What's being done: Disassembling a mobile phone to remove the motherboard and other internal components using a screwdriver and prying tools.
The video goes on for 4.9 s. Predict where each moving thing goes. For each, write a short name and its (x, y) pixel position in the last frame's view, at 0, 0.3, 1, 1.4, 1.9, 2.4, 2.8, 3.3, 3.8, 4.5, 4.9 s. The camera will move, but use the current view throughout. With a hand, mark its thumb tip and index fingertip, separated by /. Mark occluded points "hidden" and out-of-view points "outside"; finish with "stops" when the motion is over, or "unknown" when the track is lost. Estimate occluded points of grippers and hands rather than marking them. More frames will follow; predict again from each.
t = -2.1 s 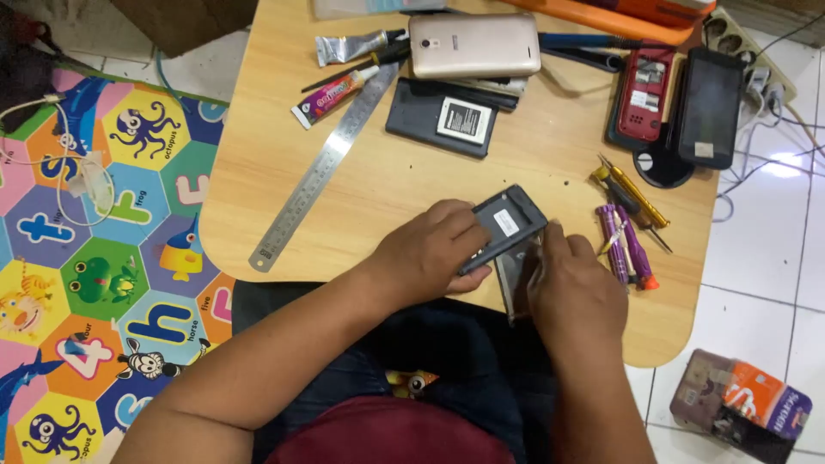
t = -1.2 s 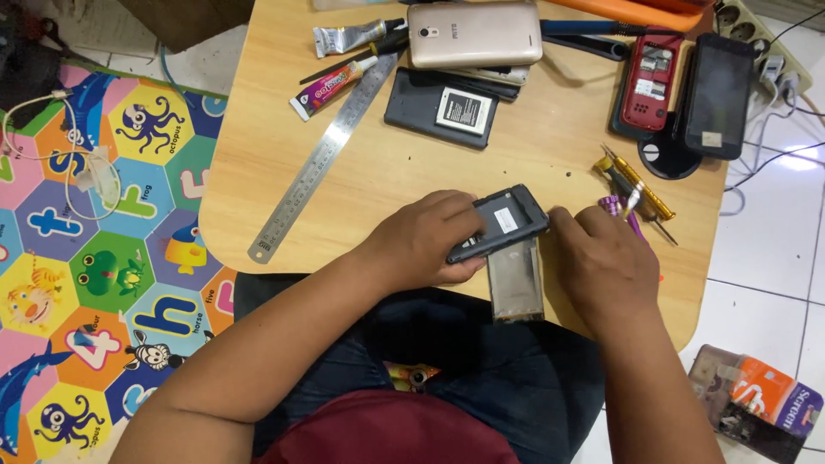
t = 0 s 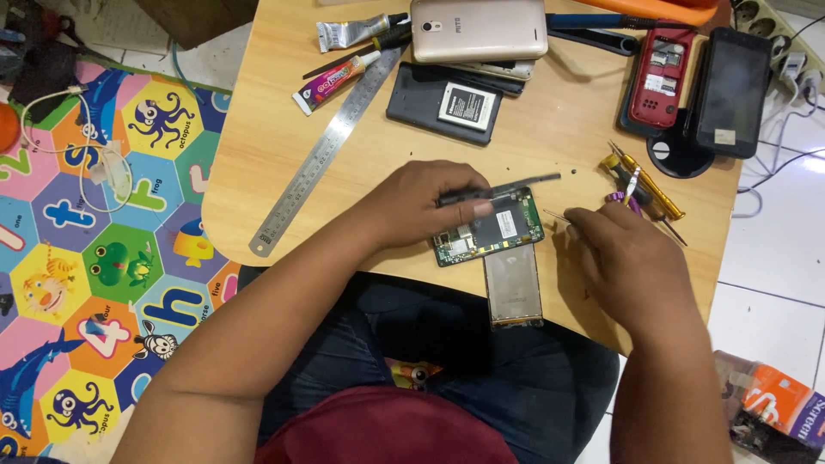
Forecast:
black plastic phone midframe: (498, 189) (499, 172) (471, 162) (464, 186) (497, 303) (486, 306) (482, 343) (420, 367) (419, 355) (430, 355) (433, 208)
silver tweezers: (567, 223) (588, 225) (586, 236) (568, 216) (574, 235) (575, 251) (575, 251) (575, 251) (581, 250) (579, 243) (579, 237)
left hand: (485, 208)/(489, 201) (475, 176)/(486, 185) (432, 139)/(465, 157) (417, 159)/(459, 180) (463, 355)/(486, 324) (452, 351)/(475, 332) (484, 382)/(505, 327) (398, 327)/(481, 333) (402, 302)/(481, 324) (419, 306)/(483, 310) (441, 261)/(437, 183)
right hand: (578, 237)/(570, 223) (600, 233)/(597, 218) (600, 245)/(598, 230) (587, 239)/(580, 246) (593, 269)/(575, 255) (537, 334)/(539, 309) (494, 363)/(500, 337) (605, 291)/(611, 277) (575, 287)/(584, 276) (577, 269)/(579, 274) (579, 264)/(587, 251)

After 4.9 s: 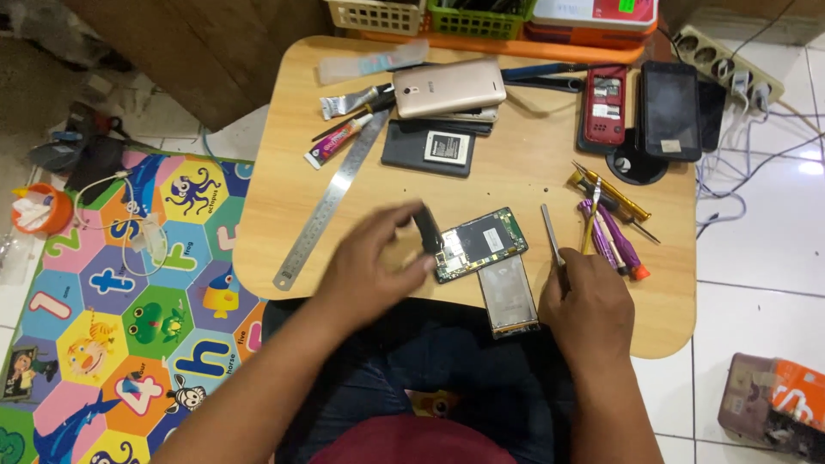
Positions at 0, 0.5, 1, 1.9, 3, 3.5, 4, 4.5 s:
black plastic phone midframe: (423, 229) (428, 203) (412, 205) stops
phone body with green motherboard: (480, 245) (480, 245) (484, 242) (478, 236) (492, 256) (484, 250) (464, 275) (415, 295)
silver-backed LCD panel: (508, 295) (508, 295) (509, 293) (516, 287) (527, 265) (531, 254) (494, 261) (456, 270)
silver tweezers: (553, 242) (557, 230) (563, 221) (564, 232) stops
left hand: (432, 269)/(421, 206) (450, 225)/(456, 177) (494, 269)/(490, 214) (487, 262)/(480, 197) (510, 255)/(504, 213) (478, 241)/(477, 219) (454, 275)/(456, 253) (410, 303)/(412, 274)
right hand: (559, 267)/(562, 254) (583, 262)/(583, 257) (579, 262)/(581, 257) (507, 313)/(528, 289) (536, 311)/(534, 304) (546, 286)/(559, 287) (516, 293)/(522, 298) (475, 314)/(487, 324)

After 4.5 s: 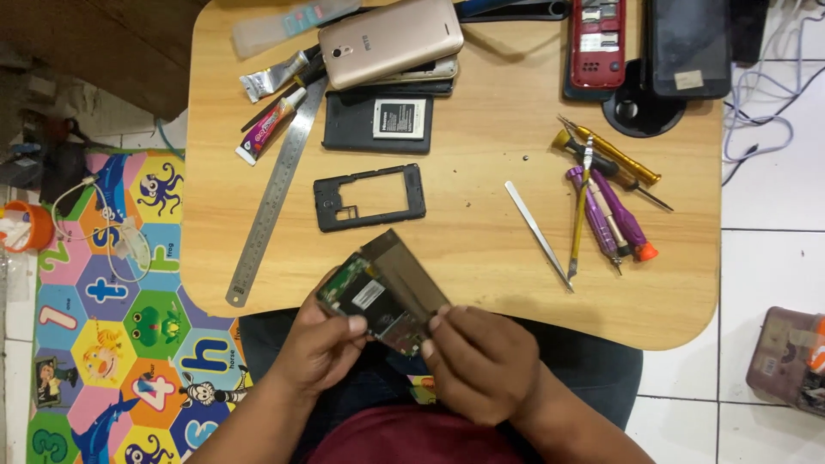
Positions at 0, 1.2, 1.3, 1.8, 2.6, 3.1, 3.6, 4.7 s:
phone body with green motherboard: (374, 304) (374, 286) (395, 286) (466, 263) (472, 250) (454, 260) stops
silver-backed LCD panel: (410, 280) (400, 245) (427, 246) (497, 231) hidden hidden hidden hidden
left hand: (364, 319)/(368, 281) (355, 299)/(366, 269) (377, 298)/(385, 266) (441, 290)/(447, 275) (434, 286)/(444, 211) (414, 294)/(405, 220) (416, 290)/(402, 224) (403, 285)/(402, 225)
right hand: (420, 348)/(436, 357) (436, 220)/(431, 157) (468, 198)/(460, 145) (475, 305)/(488, 249) (498, 286)/(501, 215) (559, 266)/(572, 245) (562, 250)/(560, 239) (572, 259)/(573, 242)

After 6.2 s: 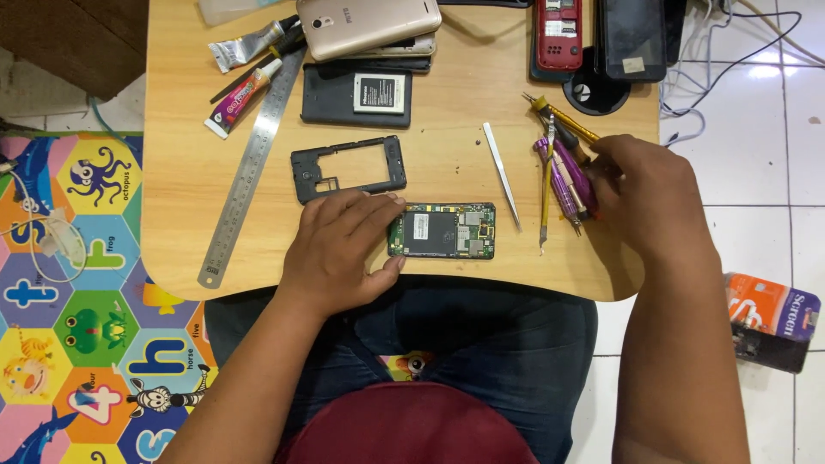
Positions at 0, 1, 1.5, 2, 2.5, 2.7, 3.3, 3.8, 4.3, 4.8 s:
purple metal screwdriver: (558, 183) (558, 183) (558, 183) (558, 183) (590, 188) (602, 245) (623, 228) (579, 210) (538, 199) (531, 198)
right hand: (598, 172)/(595, 159) (633, 152)/(626, 137) (612, 169)/(604, 157) (564, 219)/(569, 217) (603, 224)/(630, 180) (599, 274)/(603, 204) (620, 225)/(631, 201) (557, 219)/(648, 171) (533, 214)/(582, 174) (524, 211)/(568, 177)

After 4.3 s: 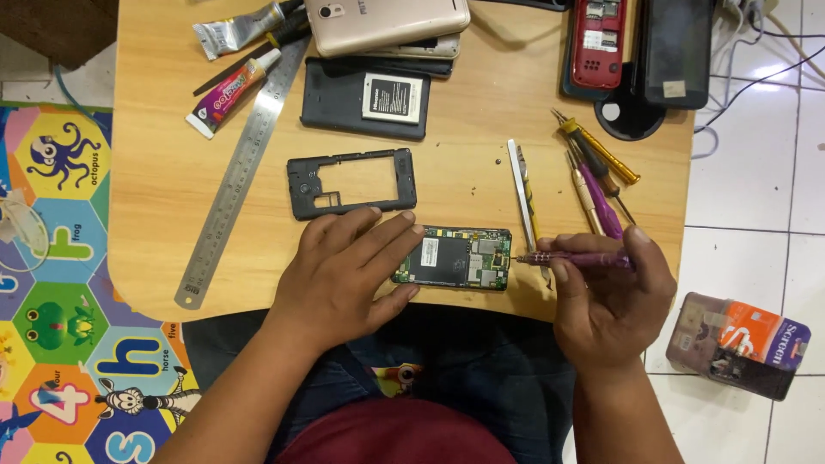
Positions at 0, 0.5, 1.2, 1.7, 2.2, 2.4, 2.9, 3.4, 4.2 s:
purple metal screwdriver: (577, 259) (568, 256) (558, 261) (548, 261) (537, 259) (538, 261) (533, 257) (529, 260) (542, 262)
left hand: (414, 283)/(418, 232) (414, 284)/(417, 230) (413, 281)/(416, 229) (412, 282)/(417, 231) (412, 284)/(413, 231) (410, 283)/(411, 233) (408, 283)/(413, 232) (407, 282)/(410, 234) (403, 292)/(401, 205)
right hand: (562, 262)/(631, 235) (551, 257)/(614, 236) (542, 263)/(601, 248) (527, 252)/(590, 253) (529, 255)/(576, 247) (532, 258)/(577, 250) (543, 257)/(582, 243) (542, 263)/(574, 243) (559, 247)/(585, 234)

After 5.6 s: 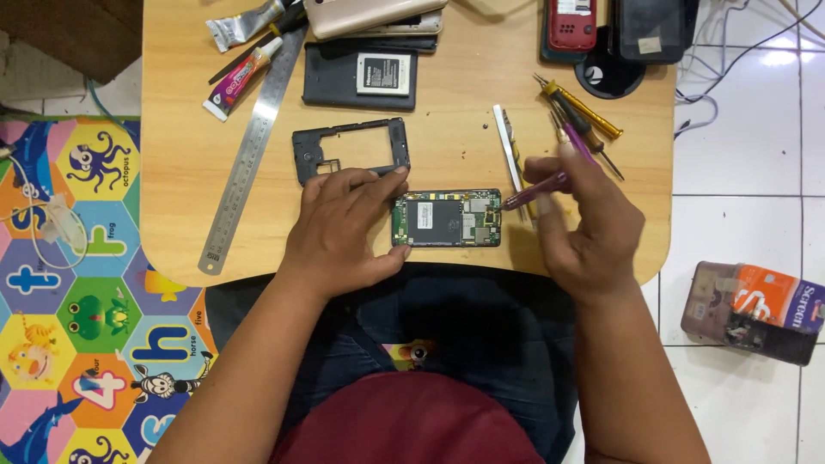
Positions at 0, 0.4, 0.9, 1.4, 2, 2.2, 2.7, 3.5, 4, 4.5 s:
purple metal screwdriver: (536, 191) (542, 194) (571, 186) (571, 154) (556, 159) (556, 158) (578, 145) (599, 219) (582, 220) (574, 219)
left hand: (405, 251)/(403, 172) (405, 252)/(405, 174) (402, 251)/(404, 172) (405, 249)/(404, 184) (404, 247)/(404, 191) (421, 200)/(417, 160) (478, 156)/(466, 151) (355, 210)/(351, 188) (449, 253)/(443, 188) (451, 233)/(451, 199)
right hand: (545, 191)/(565, 151) (548, 182)/(573, 148) (590, 180)/(629, 147) (592, 142)/(626, 125) (572, 156)/(606, 138) (581, 150)/(615, 136) (607, 139)/(644, 125) (620, 212)/(658, 201) (604, 214)/(638, 199) (594, 216)/(628, 202)

